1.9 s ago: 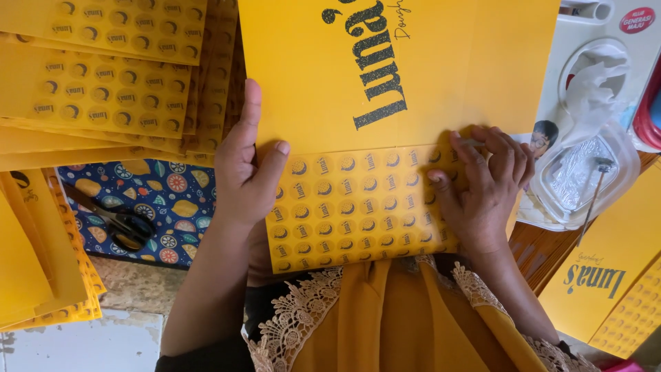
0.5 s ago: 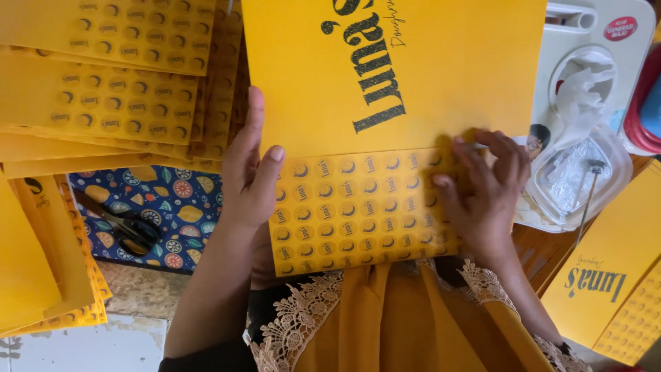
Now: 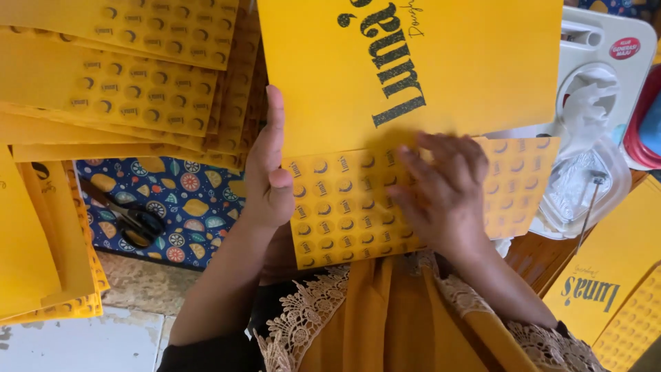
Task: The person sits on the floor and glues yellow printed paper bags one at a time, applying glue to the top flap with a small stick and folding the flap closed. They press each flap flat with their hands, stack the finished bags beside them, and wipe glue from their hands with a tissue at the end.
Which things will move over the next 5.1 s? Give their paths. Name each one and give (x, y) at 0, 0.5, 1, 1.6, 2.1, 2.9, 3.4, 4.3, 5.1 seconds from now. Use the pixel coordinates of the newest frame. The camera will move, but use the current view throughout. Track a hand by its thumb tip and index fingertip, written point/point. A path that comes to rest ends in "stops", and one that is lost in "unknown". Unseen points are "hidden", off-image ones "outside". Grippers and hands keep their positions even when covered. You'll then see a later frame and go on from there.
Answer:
yellow Luna's printed paper bag: (413, 106) (408, 109) (405, 111) (397, 114) (404, 115) stops
left hand: (278, 177)/(279, 91) (265, 157)/(304, 104) (293, 143)/(293, 99) (294, 140)/(288, 98) (302, 151)/(304, 113) (318, 160)/(305, 111) (311, 161)/(304, 112) (313, 157)/(303, 112) (311, 152)/(303, 107)
right hand: (388, 183)/(401, 149) (352, 177)/(367, 147) (309, 251)/(305, 193) (303, 254)/(298, 196) (310, 250)/(305, 195) (312, 249)/(310, 192) (311, 248)/(309, 192) (352, 230)/(361, 176) (350, 222)/(362, 175)

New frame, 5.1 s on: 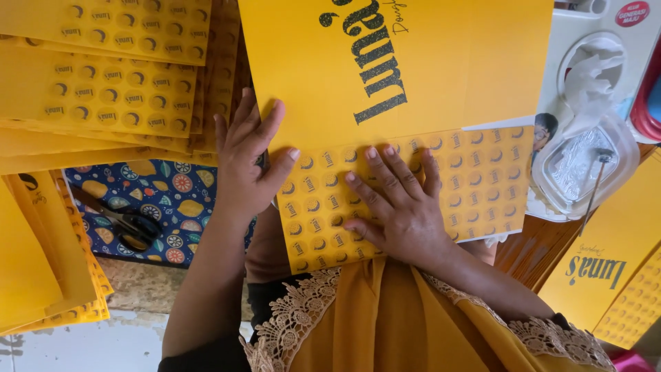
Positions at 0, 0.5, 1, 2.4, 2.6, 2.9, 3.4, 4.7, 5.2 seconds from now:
yellow Luna's printed paper bag: (395, 103) (396, 102) (392, 100) (400, 93) (400, 93) (398, 94) (398, 90) (400, 88) (396, 92)
left hand: (295, 151)/(282, 104) (296, 144)/(232, 89) (413, 91)/(406, 24) (412, 90)/(407, 23) (412, 91)/(408, 23) (409, 93)/(406, 25) (413, 83)/(408, 17) (412, 82)/(412, 15) (391, 139)/(391, 96)
right hand: (341, 221)/(350, 171) (341, 222)/(350, 172) (340, 221)/(347, 171) (343, 218)/(350, 166) (344, 217)/(351, 166) (360, 220)/(361, 178) (368, 221)/(380, 158) (365, 217)/(379, 158) (374, 211)/(394, 152)

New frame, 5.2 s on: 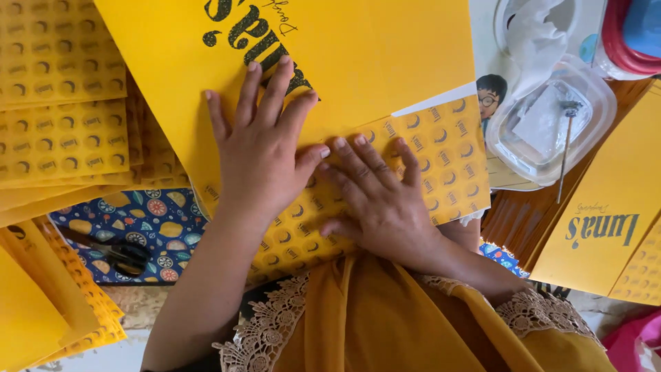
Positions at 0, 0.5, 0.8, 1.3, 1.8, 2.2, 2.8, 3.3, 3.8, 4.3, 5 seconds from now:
yellow Luna's printed paper bag: (313, 97) (309, 99) (309, 98) (306, 106) (298, 109) (300, 111) (299, 111) (317, 105) stops
white tissue: (534, 39) (534, 39) (534, 39) (534, 39) (534, 39) (534, 39) (534, 39) (534, 39) (536, 20) (288, 145) (353, 117)
left hand: (325, 145)/(310, 102) (326, 148)/(308, 102) (323, 148)/(307, 102) (182, 195)/(168, 180) (214, 196)/(165, 155) (217, 200)/(194, 168) (222, 185)/(193, 159) (247, 169)/(216, 153) (251, 169)/(216, 150) (251, 167)/(212, 143) (250, 161)/(206, 137)
right hand: (316, 225)/(326, 160) (364, 182)/(384, 125) (323, 200)/(334, 146) (329, 192)/(321, 150) (330, 194)/(320, 150) (331, 194)/(322, 149) (332, 194)/(320, 150) (338, 183)/(330, 136) (449, 100)/(487, 64) (306, 192)/(291, 156) (333, 202)/(356, 129)

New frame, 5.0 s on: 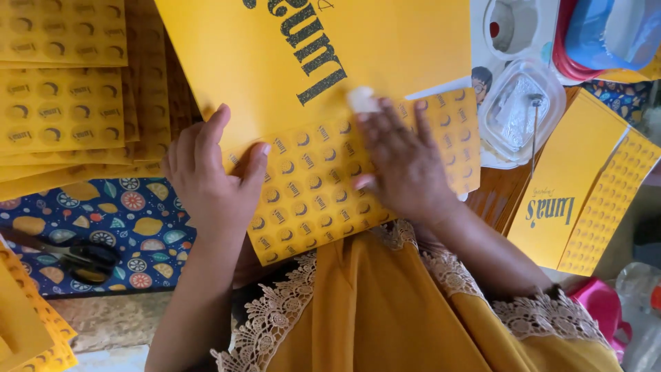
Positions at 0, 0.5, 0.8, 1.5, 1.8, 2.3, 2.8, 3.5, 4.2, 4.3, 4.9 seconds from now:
yellow Luna's printed paper bag: (333, 83) (333, 80) (333, 82) (323, 82) (325, 83) (315, 97) (308, 93) (307, 91) (325, 84) (328, 81) (318, 75)
white tissue: (362, 100) (395, 85) (307, 124) (231, 151) (221, 167) (229, 199) (216, 210) (229, 190) (215, 150) (214, 151) (329, 99)
left hand: (262, 140)/(224, 111) (262, 139)/(220, 110) (264, 140)/(218, 106) (234, 195)/(198, 117) (237, 207)/(195, 119) (151, 232)/(177, 115) (120, 230)/(171, 115) (165, 239)/(186, 122) (193, 229)/(189, 130) (198, 217)/(197, 128) (204, 157)/(200, 132)
right hand: (345, 182)/(364, 112) (375, 164)/(396, 97) (312, 210)/(314, 137) (251, 231)/(236, 163) (245, 240)/(234, 180) (269, 261)/(235, 210) (249, 262)/(223, 228) (255, 249)/(233, 200) (238, 220)/(220, 165) (242, 224)/(217, 164) (323, 161)/(330, 104)

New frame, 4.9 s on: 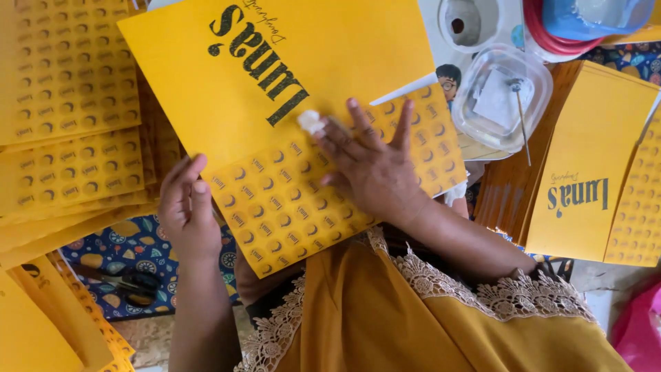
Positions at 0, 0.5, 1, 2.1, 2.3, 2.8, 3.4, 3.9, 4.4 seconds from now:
yellow Luna's printed paper bag: (297, 103) (295, 102) (295, 102) (294, 97) (293, 97) (291, 139) (292, 125) (289, 119) (281, 140)
white tissue: (311, 123) (353, 100) (321, 125) (310, 136) (339, 131) (398, 110) (420, 96) (444, 81) (474, 109)
left hand: (202, 182)/(201, 162) (210, 180)/(202, 160) (209, 182)/(200, 163) (211, 175)/(180, 145) (210, 176)/(180, 149) (213, 216)/(204, 203) (191, 251)/(192, 230) (155, 273)/(168, 241) (103, 341)/(112, 293)
right hand: (313, 179)/(311, 128) (342, 154)/(349, 107) (318, 174)/(319, 127) (309, 182)/(311, 145) (342, 172)/(346, 141) (376, 156)/(393, 111) (418, 110)/(434, 73) (444, 103)/(460, 69) (472, 136)/(486, 78)

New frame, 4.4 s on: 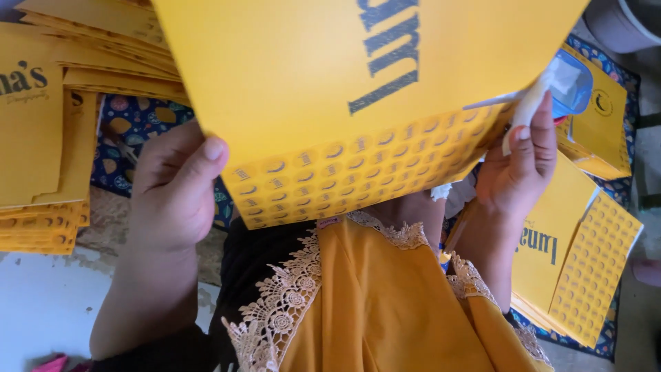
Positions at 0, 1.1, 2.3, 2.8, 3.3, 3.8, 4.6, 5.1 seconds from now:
yellow Luna's printed paper bag: (377, 88) outside outside stops
white tissue: (531, 105) (454, 105) (473, 49) (519, 55) stops
left hand: (217, 152)/(237, 121) (103, 66)/(109, 60) (401, 94)/(437, 65) (419, 16)/(454, 6) (459, 13)/outside (471, 1)/outside (494, 56)/(505, 10) (500, 28)/outside
right hand: (519, 130)/(541, 90) (451, 126)/(464, 102) (442, 92)/(435, 72) (474, 117)/(486, 80) (427, 165)/(431, 96) (445, 154)/(446, 91) (548, 115)/(587, 47) (469, 158)/(478, 103)

